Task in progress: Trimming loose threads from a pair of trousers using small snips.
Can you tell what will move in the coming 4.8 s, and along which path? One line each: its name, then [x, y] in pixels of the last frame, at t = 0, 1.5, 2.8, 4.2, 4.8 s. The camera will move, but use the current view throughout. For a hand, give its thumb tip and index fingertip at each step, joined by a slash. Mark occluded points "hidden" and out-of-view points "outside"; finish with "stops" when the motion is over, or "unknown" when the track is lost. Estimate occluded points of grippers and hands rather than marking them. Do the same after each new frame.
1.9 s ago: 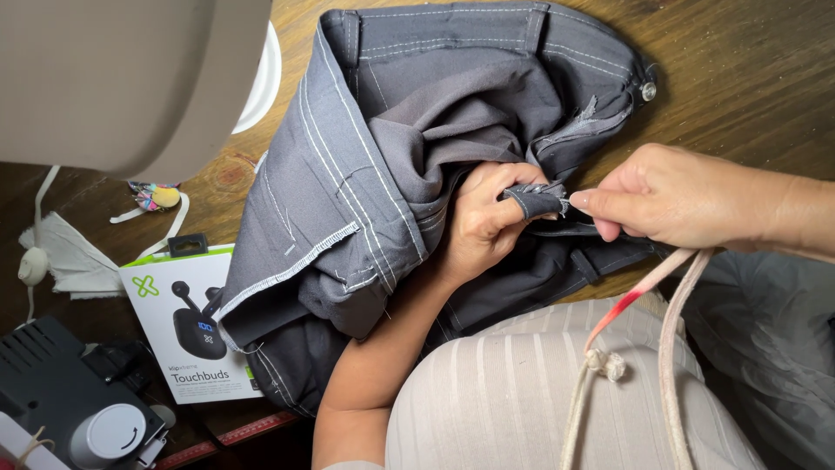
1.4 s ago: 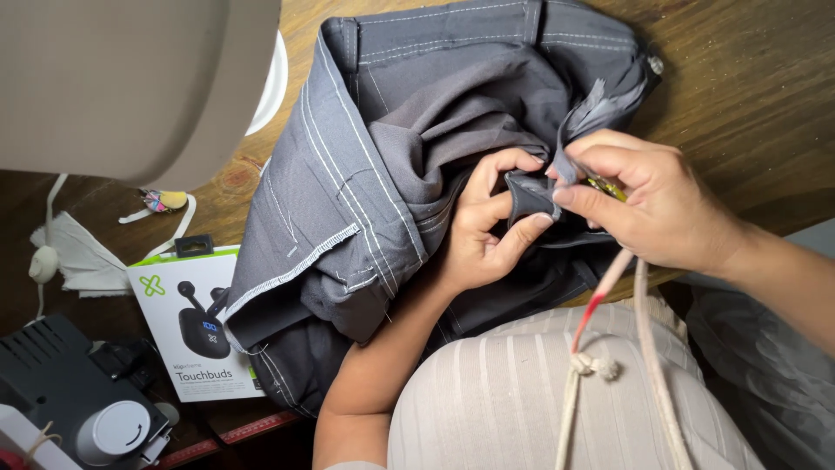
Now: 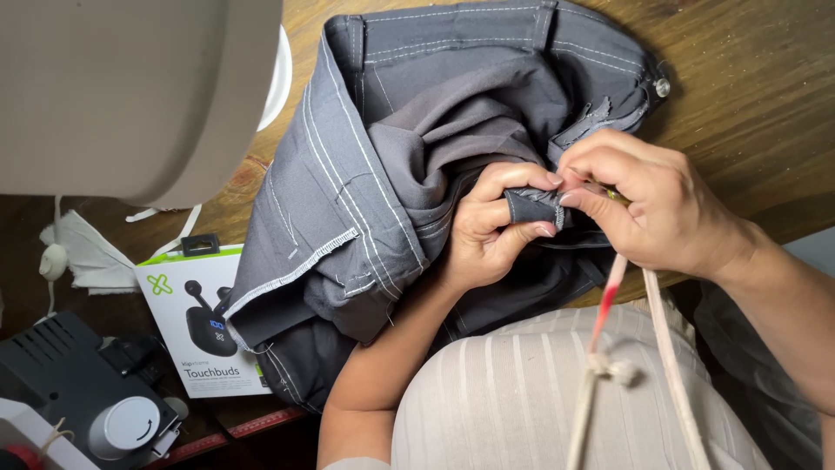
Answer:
gray trousers with white stitching: [417, 193] [408, 193] [387, 181] stops
yellow-green thread snips on a cord: [611, 193] [598, 226] [574, 191] [574, 190] [603, 163]
left hand: [551, 228]/[556, 211] [560, 225]/[561, 209] [529, 190]/[539, 188] [534, 194]/[544, 187] [536, 193]/[533, 179]
right hand: [561, 190]/[571, 184] [596, 240]/[610, 240] [571, 193]/[568, 227] [577, 189]/[574, 229] [567, 193]/[559, 126]

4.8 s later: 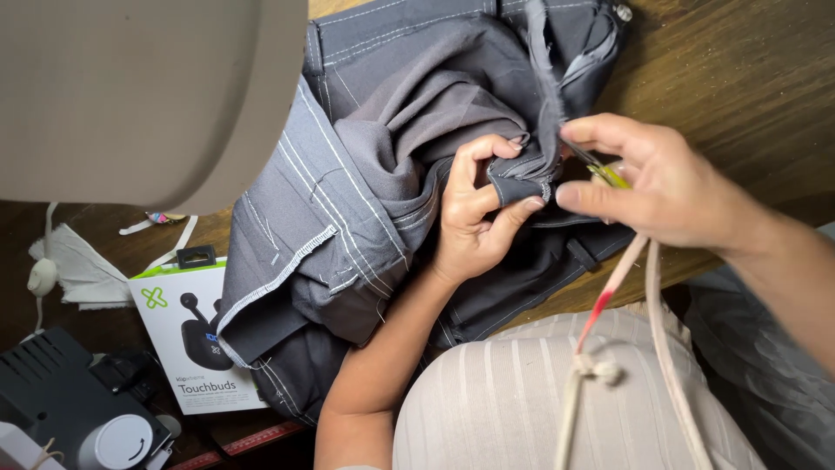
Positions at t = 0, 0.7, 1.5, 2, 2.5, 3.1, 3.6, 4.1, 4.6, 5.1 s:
yellow-green thread snips on a cord: [600, 170] [570, 161] [575, 137] [586, 146] [557, 151] [574, 216] [575, 190] [567, 179] [551, 161] [547, 168]
left hand: [538, 199]/[534, 185] [536, 194]/[534, 176] [534, 198]/[528, 189] [532, 192]/[532, 175] [533, 200]/[534, 186] [542, 198]/[541, 191] [544, 194]/[543, 189] [537, 192]/[537, 184] [525, 176]/[526, 162] [526, 179]/[525, 167]
right hand: [567, 198]/[557, 134] [534, 163]/[539, 159] [523, 144]/[547, 152] [521, 155]/[538, 151] [512, 147]/[523, 171] [581, 207]/[581, 256] [571, 178]/[590, 230] [556, 169]/[589, 223] [539, 148]/[576, 205] [537, 156]/[584, 210]

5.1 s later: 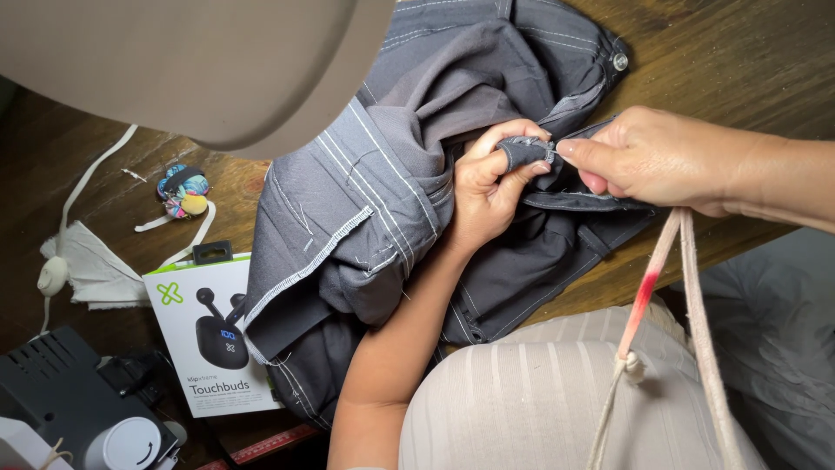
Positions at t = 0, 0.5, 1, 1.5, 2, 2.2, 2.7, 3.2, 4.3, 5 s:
yellow-green thread snips on a cord: [566, 154] [569, 156] [568, 154] [569, 156] [570, 159] [568, 161] [584, 172] [569, 166] [606, 121] [612, 188]
left hand: [547, 164]/[545, 153] [546, 165]/[545, 152] [550, 163]/[549, 152] [547, 165]/[547, 154] [551, 166]/[550, 155] [547, 166]/[550, 157] [550, 167]/[552, 158] [545, 163]/[549, 156] [541, 168]/[549, 159] [555, 174]/[562, 180]
right hand: [556, 143]/[603, 194] [561, 145]/[597, 199] [561, 143]/[591, 200] [561, 146]/[586, 198] [563, 149]/[592, 203] [563, 150]/[594, 205] [569, 153]/[580, 207] [567, 158]/[588, 211] [548, 122]/[555, 126] [633, 193]/[595, 201]

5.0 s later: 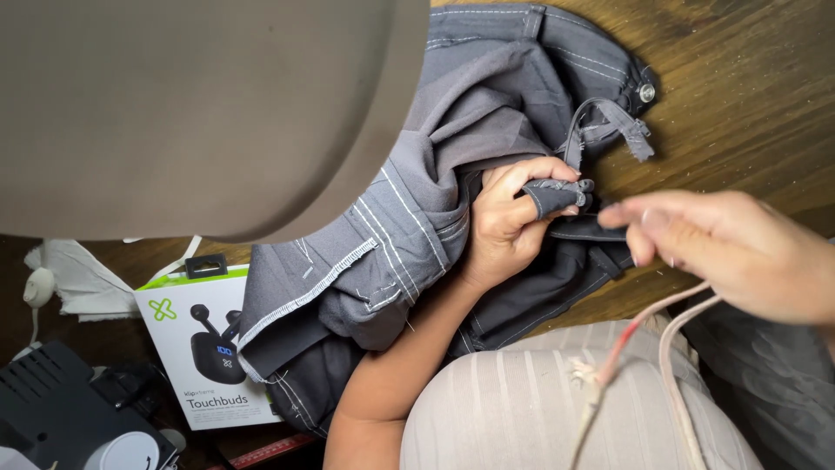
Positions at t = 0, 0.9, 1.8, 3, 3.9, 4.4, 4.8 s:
yellow-green thread snips on a cord: [626, 214] [628, 203] [623, 193] [610, 191] [640, 211] [626, 203] [639, 209]
right hand: [649, 222]/[607, 224] [618, 186]/[624, 242] [610, 175]/[627, 236] [601, 180]/[635, 226] [619, 183]/[613, 241] [616, 196]/[607, 242] [609, 193]/[624, 243]

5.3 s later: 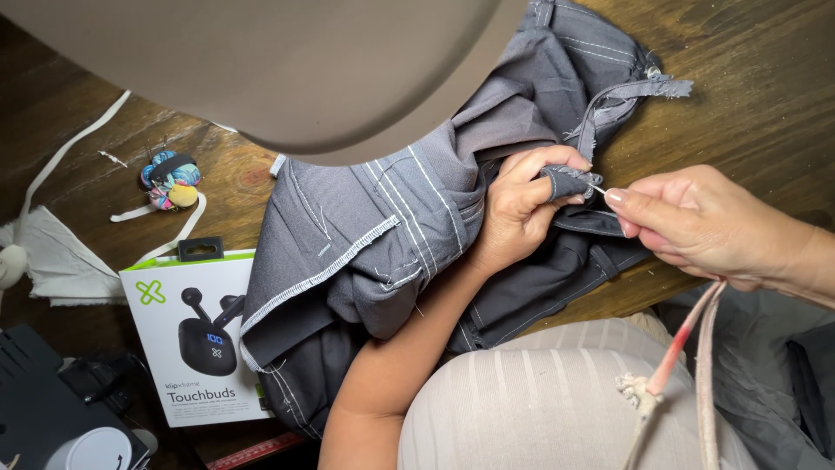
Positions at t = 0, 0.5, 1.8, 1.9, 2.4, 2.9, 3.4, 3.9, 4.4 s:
gray trousers with white stitching: [454, 180] [455, 186] [454, 186] [454, 185] [454, 183] [440, 176] [441, 197] stops
yellow-green thread snips on a cord: [617, 200] [628, 233] [610, 209] [609, 208] [649, 204] [620, 203] [646, 160] [643, 143] [626, 205]
left hand: [579, 192]/[583, 195] [581, 193]/[580, 187] [580, 198]/[578, 204] [581, 199]/[581, 202] [576, 198]/[566, 202] [599, 205]/[568, 200] [596, 193]/[594, 201] [591, 179]/[590, 177] [591, 171]/[584, 187]
right hand: [612, 193]/[633, 238] [621, 210]/[605, 250] [608, 200]/[621, 249] [606, 201]/[621, 249] [648, 207]/[626, 226] [586, 178]/[595, 199] [602, 155]/[622, 181] [600, 138]/[617, 166] [640, 218]/[625, 214]

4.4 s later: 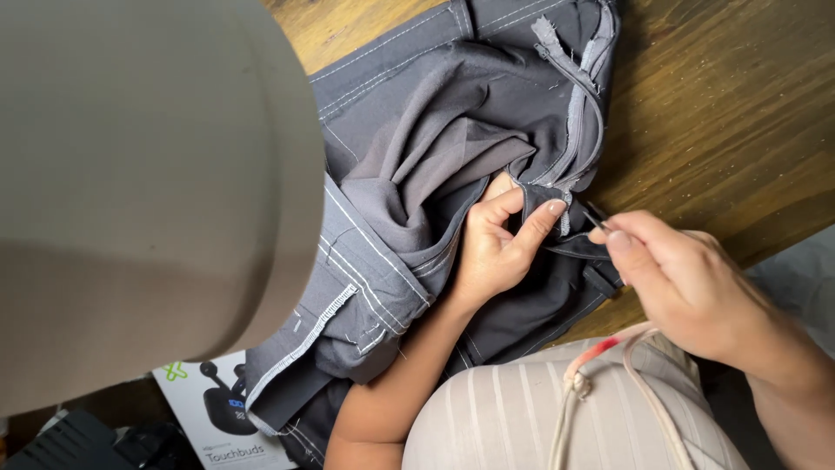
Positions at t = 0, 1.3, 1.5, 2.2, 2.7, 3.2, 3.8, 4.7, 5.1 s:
yellow-green thread snips on a cord: [604, 227] [607, 220] [593, 210] [590, 205] [589, 202] [591, 214] [585, 214] [607, 226] [580, 202]
left hand: [556, 203]/[553, 218] [557, 207]/[556, 220] [554, 209]/[549, 226] [553, 211]/[553, 222] [552, 212]/[553, 221] [553, 218]/[529, 242] [551, 218]/[533, 240] [553, 213]/[548, 232] [552, 215]/[532, 241]
right hand: [617, 242]/[606, 234] [613, 221]/[607, 269] [594, 209]/[597, 258] [588, 200]/[606, 256] [587, 197]/[610, 253] [578, 201]/[600, 247] [579, 206]/[604, 257] [583, 199]/[599, 254] [573, 192]/[596, 245]

